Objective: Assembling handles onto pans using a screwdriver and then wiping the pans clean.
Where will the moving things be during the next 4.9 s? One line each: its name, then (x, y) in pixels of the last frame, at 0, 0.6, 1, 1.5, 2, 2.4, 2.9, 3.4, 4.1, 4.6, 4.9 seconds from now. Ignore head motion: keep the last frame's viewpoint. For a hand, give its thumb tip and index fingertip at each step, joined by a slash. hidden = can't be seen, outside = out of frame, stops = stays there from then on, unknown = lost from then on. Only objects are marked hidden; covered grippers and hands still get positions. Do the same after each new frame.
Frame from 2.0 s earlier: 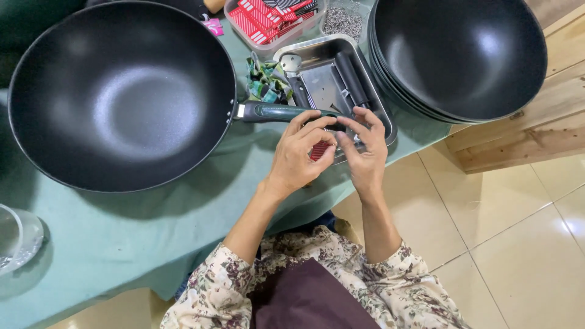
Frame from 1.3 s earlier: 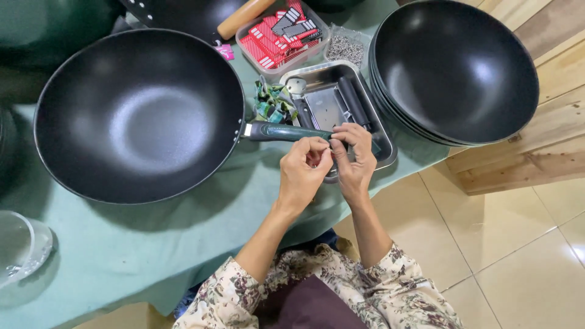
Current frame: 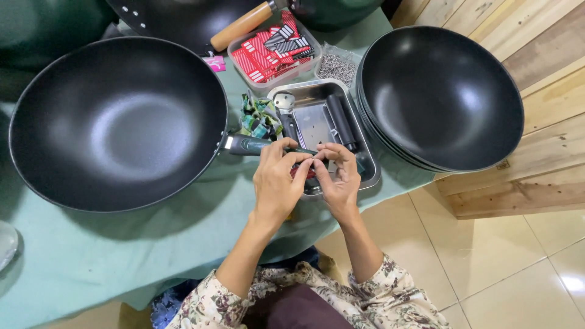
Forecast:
green patterned cloth: (260, 117) (260, 117) (260, 117) (260, 117) (260, 117) (260, 117) (260, 117) (260, 117) (259, 116) (273, 106) (290, 145)
red striped hang tag: (303, 171) (309, 169) (312, 167) (312, 165) (311, 166) (307, 166) (303, 166) (295, 169) (265, 191) stops
left hand: (309, 161)/(307, 158) (308, 160)/(306, 161) (311, 160)/(309, 161) (312, 160)/(311, 164) (313, 161)/(309, 166) (313, 163)/(312, 164) (311, 160)/(309, 159) (301, 158)/(299, 157) (261, 164)/(263, 159) (255, 158)/(260, 152) (254, 159)/(260, 154)
right hand: (314, 161)/(328, 143) (316, 161)/(317, 156) (317, 161)/(320, 154) (318, 159)/(321, 152) (316, 160)/(319, 155) (319, 160)/(321, 157) (320, 160)/(320, 158) (320, 155)/(314, 153) (270, 135)/(251, 110) (276, 103)/(275, 90) (294, 144)/(300, 136)

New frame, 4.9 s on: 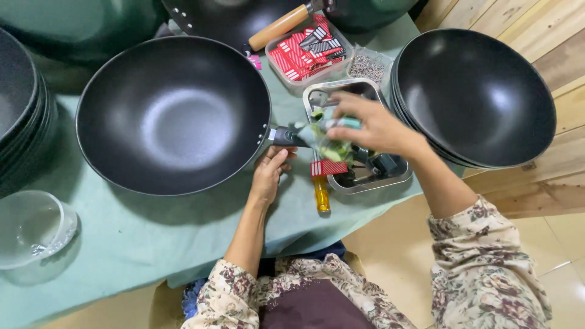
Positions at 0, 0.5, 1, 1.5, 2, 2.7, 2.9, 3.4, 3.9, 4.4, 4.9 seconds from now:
green patterned cloth: (327, 135) (319, 106) (314, 58) (295, 112) (325, 115) (298, 141) (316, 146) (285, 143) (299, 143) (323, 148) (323, 149)
left hand: (285, 152)/(290, 147) (287, 161)/(293, 155) (323, 106)/(311, 97) (277, 106)/(288, 113) (292, 141)/(300, 155) (281, 147)/(291, 156) (282, 146)/(292, 155) (280, 151)/(289, 155) (277, 147)/(285, 151) (275, 144)/(280, 147) (276, 144)/(280, 149)
right hand: (331, 134)/(334, 128) (308, 95)/(303, 73) (360, 20)/(334, 24) (307, 139)/(292, 121) (326, 99)/(334, 89) (287, 152)/(283, 117) (311, 161)/(304, 130) (294, 157)/(278, 127) (287, 148)/(284, 122) (310, 148)/(302, 128) (311, 156)/(306, 129)

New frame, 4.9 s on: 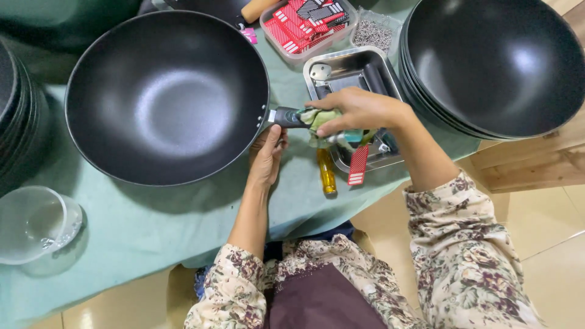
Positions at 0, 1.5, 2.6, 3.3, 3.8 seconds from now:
green patterned cloth: (329, 127) (342, 130) (279, 122) (283, 124) (295, 157)
left hand: (278, 124)/(284, 129) (276, 124)/(281, 127) (274, 127)/(279, 127) (290, 146)/(291, 142) (264, 121)/(262, 117)
right hand: (316, 136)/(310, 106) (328, 129)/(318, 106) (290, 133)/(274, 105) (295, 137)/(283, 111) (293, 177)/(285, 158)

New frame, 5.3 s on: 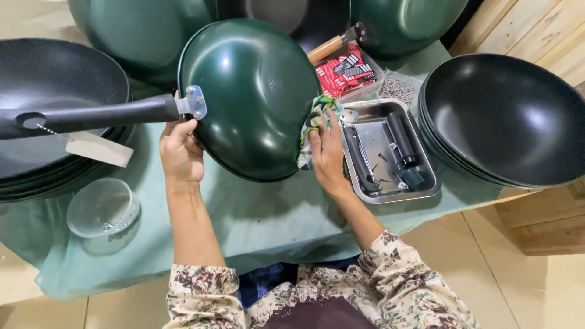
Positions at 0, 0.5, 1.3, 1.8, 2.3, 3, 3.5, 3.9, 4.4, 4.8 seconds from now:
green wok with black interior and long handle: (250, 101) (247, 99) (249, 86) (251, 74) (250, 78) (244, 82) (238, 84) (239, 85) stops
green patterned cloth: (317, 126) (306, 141) (303, 86) (194, 105) (177, 59) (183, 54) (325, 91) (211, 45) (316, 104) (288, 83)
red striped hang tag: (99, 149) (94, 151) (107, 179) (103, 177) (105, 183) (108, 190) (108, 190) (110, 189) (114, 191) (116, 191)
left hand: (192, 118)/(182, 100) (170, 98)/(178, 104) (175, 110)/(193, 117) (180, 118)/(205, 127) (179, 123)/(200, 135) (174, 126)/(197, 133) (174, 126)/(194, 129) (174, 125)/(194, 123) stops
right hand: (314, 132)/(320, 109) (298, 149)/(316, 122) (300, 89)/(300, 72) (190, 129)/(178, 118) (172, 82)/(168, 70) (174, 69)/(174, 61) (330, 69)/(329, 68) (205, 56)/(199, 40) (324, 95)/(327, 86) (286, 87)/(286, 72)

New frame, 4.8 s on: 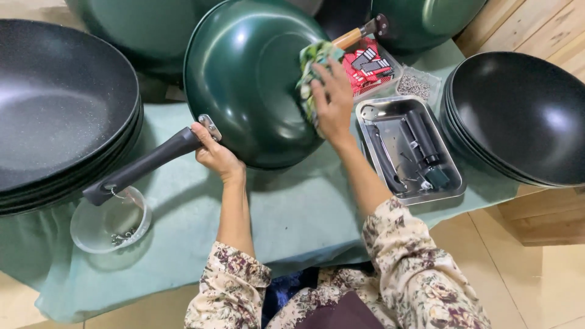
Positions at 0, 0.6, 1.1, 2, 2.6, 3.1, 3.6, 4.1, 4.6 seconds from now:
green wok with black interior and long handle: (262, 83) (266, 82) (261, 84) (263, 81) (265, 83) (269, 83) stops
green patterned cloth: (316, 78) (264, 39) (239, 128) (334, 101) (310, 81) (310, 89) (310, 98) (213, 94) (305, 33)
left hand: (194, 127)/(212, 122) (197, 126)/(219, 125) (196, 124)/(214, 121) (196, 126)/(215, 127) (197, 126)/(221, 134) (200, 127)/(221, 130) (199, 127)/(219, 133) (204, 127)/(225, 135) (203, 128)/(226, 136)
right hand: (315, 82)/(314, 66) (266, 21)/(263, 1) (236, 153)/(225, 144) (343, 86)/(349, 74) (302, 90)/(304, 70) unknown

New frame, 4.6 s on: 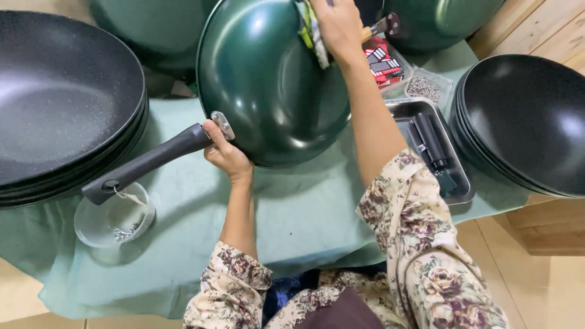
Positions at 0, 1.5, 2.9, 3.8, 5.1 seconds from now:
green patterned cloth: (312, 29) (252, 95) (240, 45) (324, 45) hidden
left hand: (206, 124)/(229, 132) (201, 124)/(218, 118) (204, 127)/(226, 141) (203, 125)/(226, 132) (212, 133)/(233, 147)
right hand: outside/(319, 1) (245, 119)/(234, 102) (239, 29)/(244, 29) (323, 16)/(325, 14) unknown

